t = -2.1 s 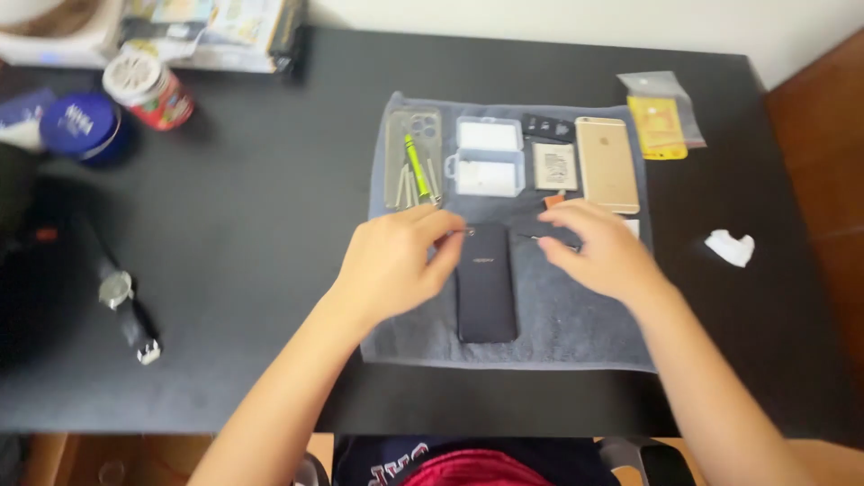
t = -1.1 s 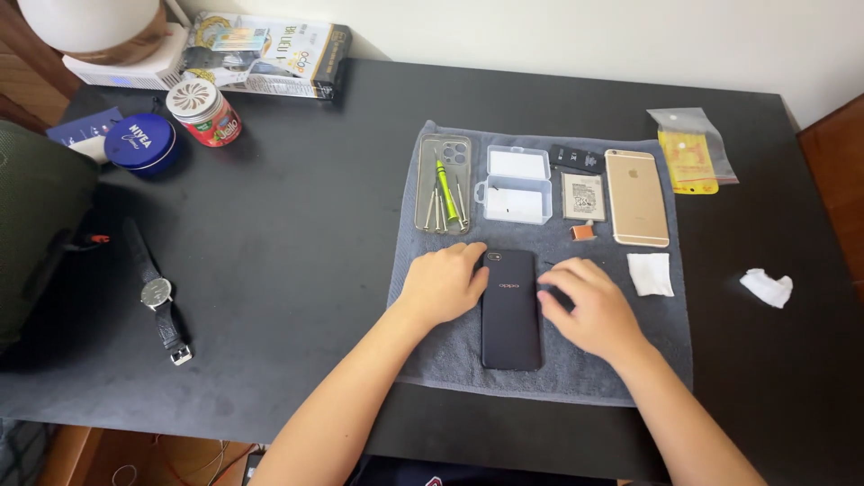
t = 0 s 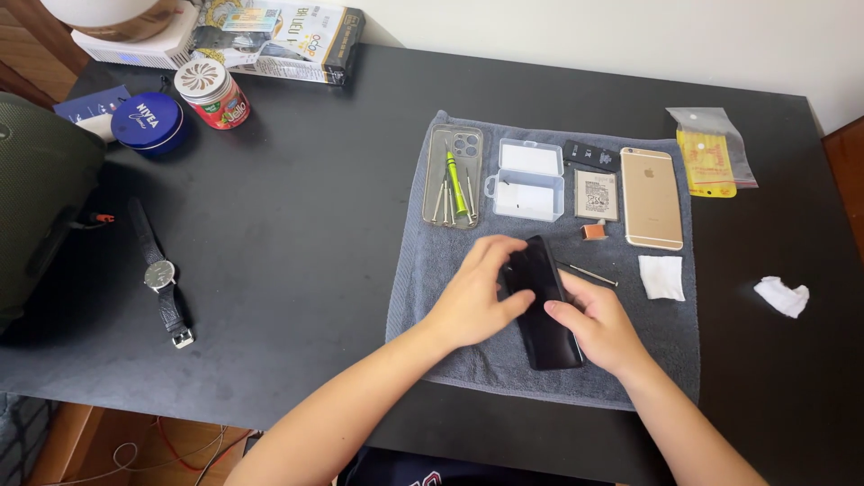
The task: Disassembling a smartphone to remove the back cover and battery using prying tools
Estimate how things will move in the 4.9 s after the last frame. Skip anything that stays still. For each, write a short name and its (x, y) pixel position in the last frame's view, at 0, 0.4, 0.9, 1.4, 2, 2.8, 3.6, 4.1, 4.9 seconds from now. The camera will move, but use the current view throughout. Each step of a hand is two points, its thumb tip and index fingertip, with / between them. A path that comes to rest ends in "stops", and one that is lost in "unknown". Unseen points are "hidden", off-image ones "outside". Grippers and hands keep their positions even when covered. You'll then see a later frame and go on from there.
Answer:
black Oppo smartphone: (544, 302) (536, 278) (491, 269) (502, 266) (507, 276) (511, 276) (519, 280) stops
left hand: (532, 301)/(529, 248) (551, 306)/(500, 220) (529, 267)/(461, 208) (544, 287)/(458, 206) (543, 297)/(468, 209) (547, 294)/(471, 212) (547, 296)/(479, 208) (551, 303)/(489, 210) (547, 296)/(485, 205)
right hand: (545, 305)/(531, 276) (559, 303)/(557, 258) (532, 339)/(522, 297) (542, 334)/(535, 283) (544, 328)/(539, 290) (532, 343)/(525, 314) (534, 355)/(536, 335) (534, 350)/(541, 276) (531, 355)/(551, 273)

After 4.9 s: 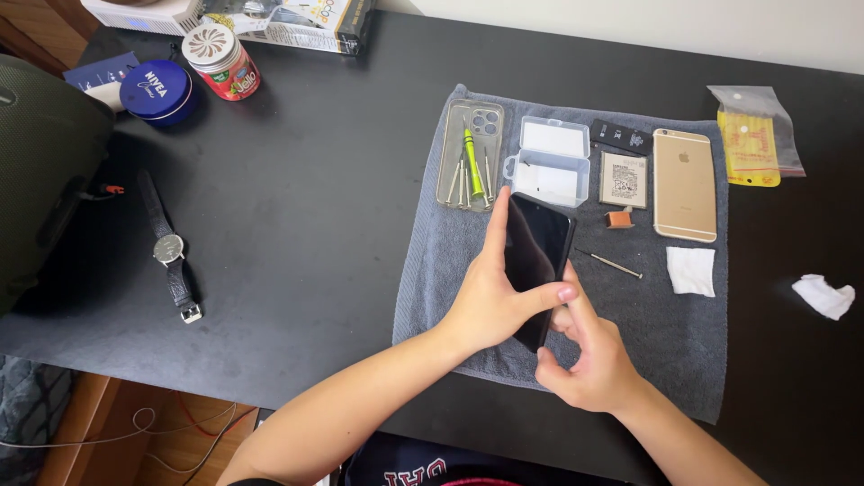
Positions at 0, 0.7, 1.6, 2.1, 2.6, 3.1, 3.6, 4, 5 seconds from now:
black Oppo smartphone: (537, 267) (538, 255) (565, 291) (576, 321) (559, 324) (559, 319) (564, 318) (561, 317) (560, 306)
left hand: (568, 289)/(504, 188) (545, 260)/(491, 191) (549, 280)/(565, 248) (584, 354)/(580, 303) (580, 355)/(565, 328) (585, 355)/(569, 324) (578, 346)/(564, 321) (570, 345)/(559, 317) (573, 316)/(528, 284)
right hand: (545, 348)/(572, 263) (544, 335)/(582, 257) (584, 325)/(577, 294) (544, 324)/(556, 278) (543, 321)/(549, 327) (539, 322)/(554, 339) (553, 318)/(536, 305) (551, 324)/(542, 310) (563, 304)/(568, 319)

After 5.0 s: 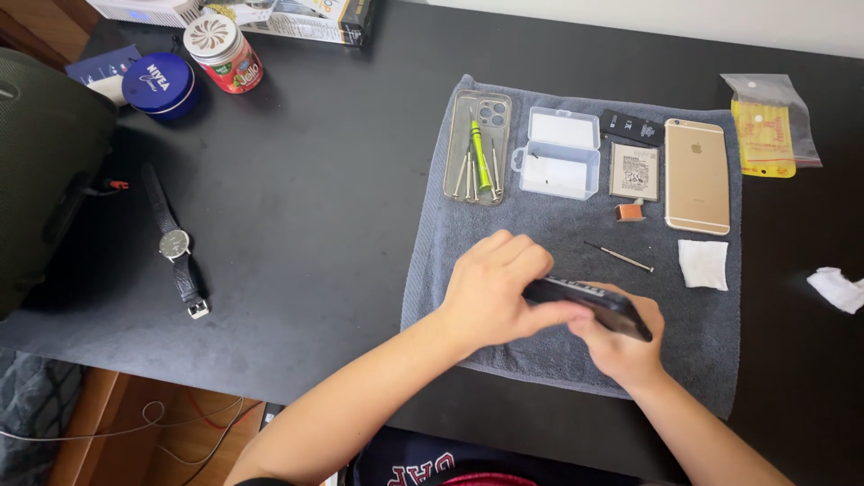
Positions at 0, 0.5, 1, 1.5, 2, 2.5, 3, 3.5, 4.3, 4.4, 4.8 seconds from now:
black Oppo smartphone: (570, 300) (573, 286) (566, 293) (557, 285) (554, 289) stops
left hand: (584, 310)/(538, 277) (553, 297)/(522, 264) (539, 289)/(516, 271) (535, 268)/(524, 252) (538, 271)/(529, 252) (541, 272)/(535, 253) (545, 269)/(536, 252) (541, 274)/(530, 260) (538, 275)/(536, 259) stops
right hand: (572, 298)/(577, 312) (583, 294)/(594, 300) (664, 371)/(564, 279) (578, 317)/(566, 277) (572, 322)/(560, 280) (584, 304)/(557, 283) (583, 299)/(555, 282) (582, 300)/(556, 283) (588, 297)/(562, 281) stops

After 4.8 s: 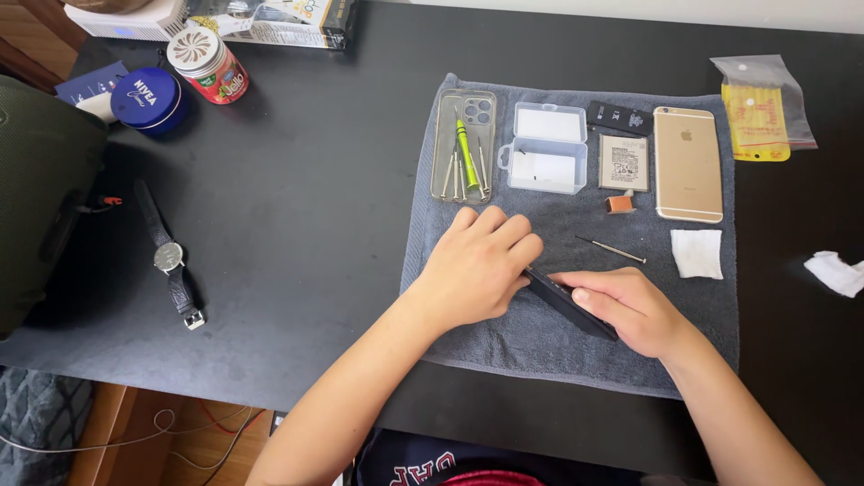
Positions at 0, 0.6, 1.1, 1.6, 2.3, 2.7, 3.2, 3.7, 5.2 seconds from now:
black Oppo smartphone: (548, 290) (555, 279) (551, 284) (542, 281) (573, 318) (564, 305) stops
left hand: (522, 277)/(523, 258) (581, 329)/(594, 300) (588, 321)/(607, 309) (565, 295)/(573, 291) (579, 337)/(571, 281) (584, 336)/(574, 295) (576, 323)/(559, 296) (574, 320)/(567, 300) (573, 318)/(566, 299)
right hand: (582, 292)/(553, 280) (586, 277)/(552, 274) (596, 288)/(563, 282) (594, 356)/(565, 286) (550, 342)/(537, 295) (555, 342)/(537, 294) (554, 329)/(532, 288) (550, 326)/(531, 291) (552, 327)/(538, 289)

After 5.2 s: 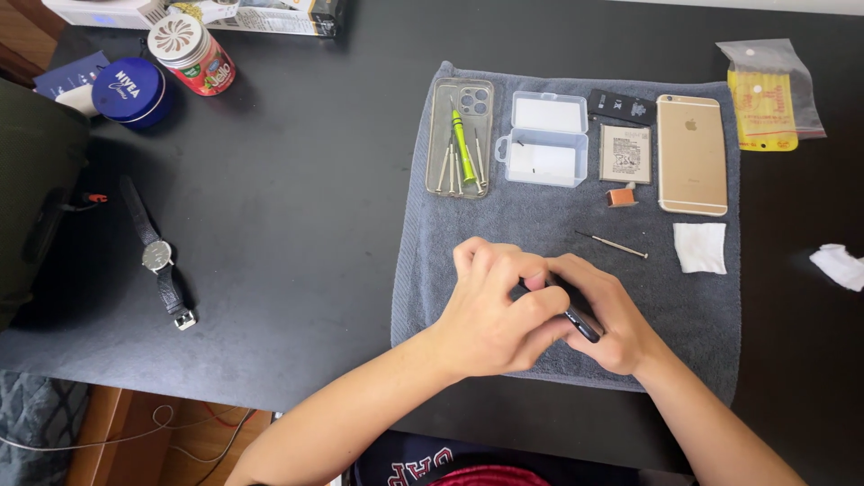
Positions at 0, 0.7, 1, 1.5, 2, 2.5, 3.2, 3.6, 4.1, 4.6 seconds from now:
left hand: (574, 321)/(566, 301) (571, 321)/(555, 296) (575, 323)/(553, 299) (578, 328)/(565, 307) (572, 324)/(564, 311) (572, 324)/(559, 311) (571, 321)/(568, 306) (562, 319)/(564, 307) (569, 329)/(557, 312) (582, 332)/(541, 310)
right hand: (552, 329)/(538, 289) (561, 331)/(537, 287) (554, 336)/(545, 285) (562, 343)/(545, 286) (563, 344)/(545, 281) (569, 345)/(546, 282) (558, 337)/(547, 280) (556, 335)/(550, 273) (554, 333)/(548, 280) (539, 337)/(544, 275)

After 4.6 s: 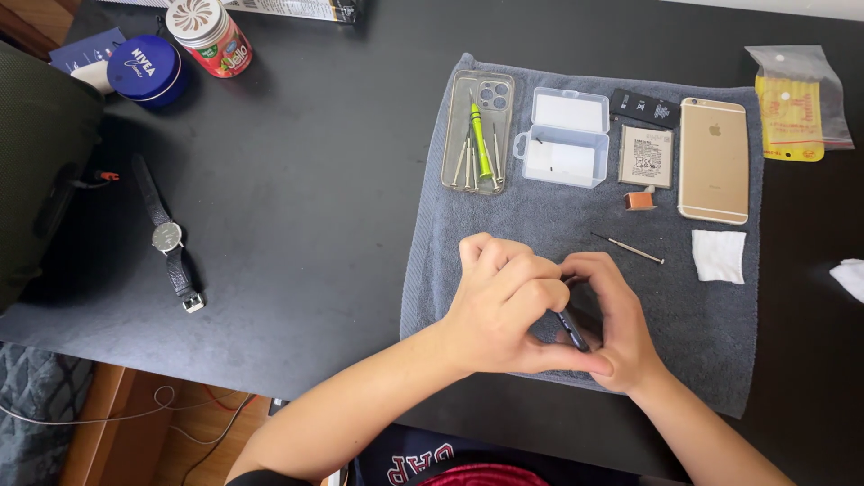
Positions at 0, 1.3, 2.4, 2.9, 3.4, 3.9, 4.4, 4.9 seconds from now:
black Oppo smartphone: (575, 313) (573, 319) (571, 312) (583, 313) (573, 328) (582, 322) (551, 303) (548, 317)
left hand: (600, 333)/(559, 309) (601, 335)/(562, 317) (606, 349)/(559, 305) (609, 359)/(589, 254) (582, 377)/(621, 280) (582, 343)/(601, 316) (576, 345)/(595, 251) (575, 371)/(598, 262)
right hand: (550, 337)/(557, 274) (556, 348)/(559, 276) (554, 344)/(555, 276) (547, 316)/(585, 252) (617, 342)/(615, 312) (629, 350)/(611, 327) (606, 346)/(601, 242) (596, 356)/(595, 269)

